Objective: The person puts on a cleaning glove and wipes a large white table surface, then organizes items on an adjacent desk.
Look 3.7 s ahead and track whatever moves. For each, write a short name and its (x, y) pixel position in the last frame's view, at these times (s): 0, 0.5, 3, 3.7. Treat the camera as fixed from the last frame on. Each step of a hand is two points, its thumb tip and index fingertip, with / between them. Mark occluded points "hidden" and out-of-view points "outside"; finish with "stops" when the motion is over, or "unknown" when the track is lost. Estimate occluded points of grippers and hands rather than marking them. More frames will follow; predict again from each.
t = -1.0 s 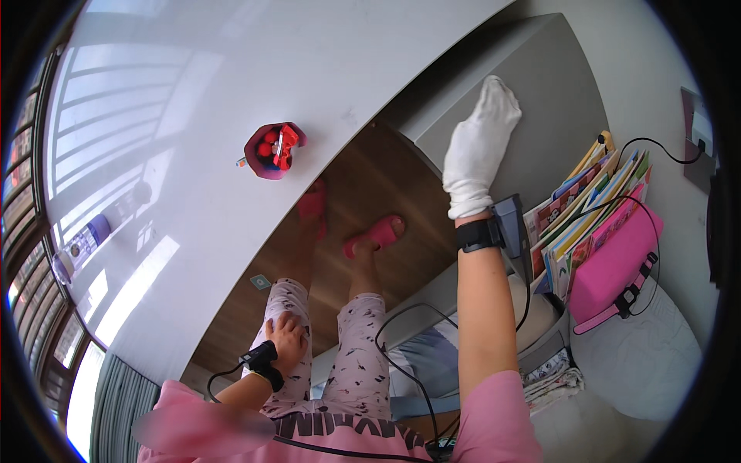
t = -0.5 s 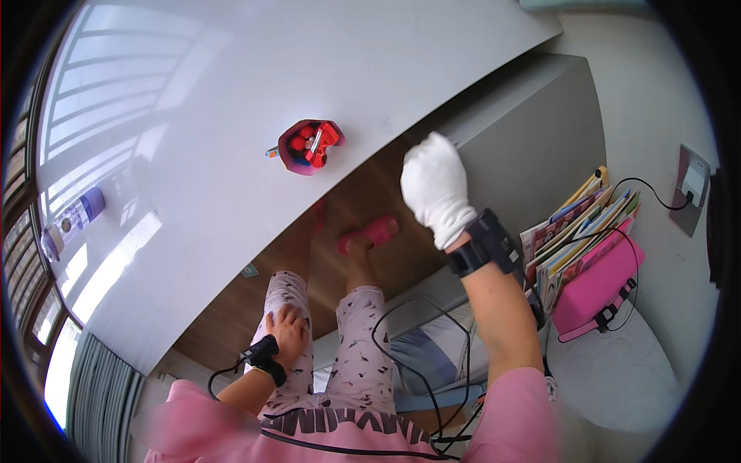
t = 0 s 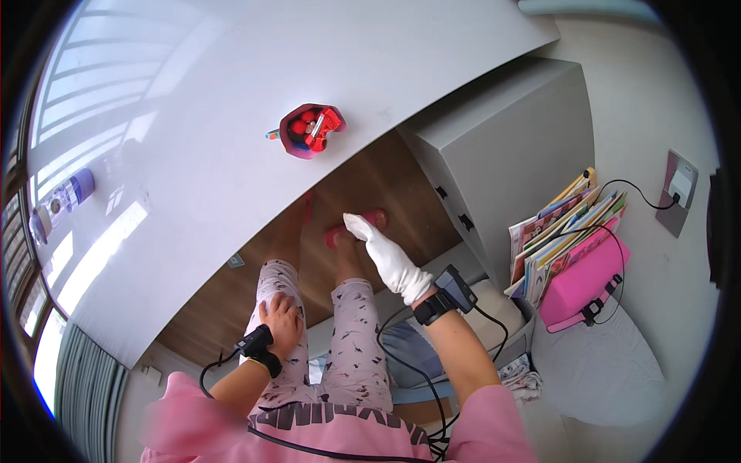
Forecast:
red faceted pen holder with pens: (309, 131) (309, 131) (309, 131) (290, 151)
left hand: (299, 319)/(299, 313) (283, 302)/(286, 300) (280, 307)/(286, 304) (263, 288)/(268, 279)
right hand: (387, 232)/(387, 198) (416, 268)/(410, 252) (362, 230)/(344, 220) (351, 240)/(321, 182)

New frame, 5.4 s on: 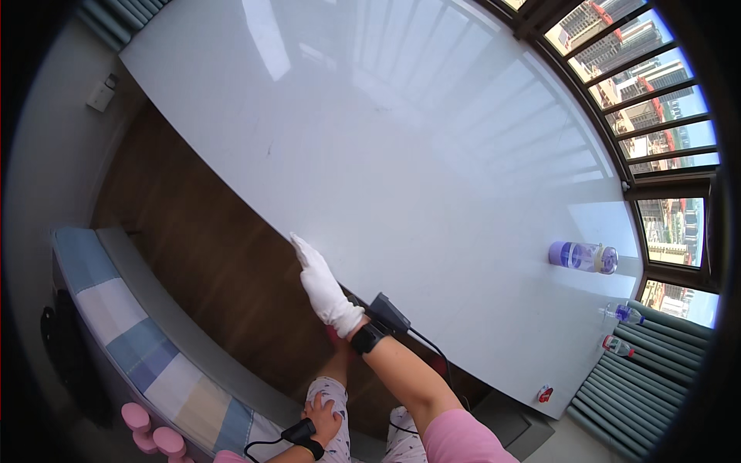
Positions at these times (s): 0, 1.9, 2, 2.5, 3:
left hand: (334, 416)/(330, 403) (149, 335)/(157, 344) (129, 291)/(137, 300) (105, 229)/(111, 233) (85, 247)/(86, 248)
right hand: (316, 264)/(305, 236) (389, 238)/(395, 242) (342, 184)/(348, 187) (191, 64)/(198, 70) (176, 100)/(181, 100)

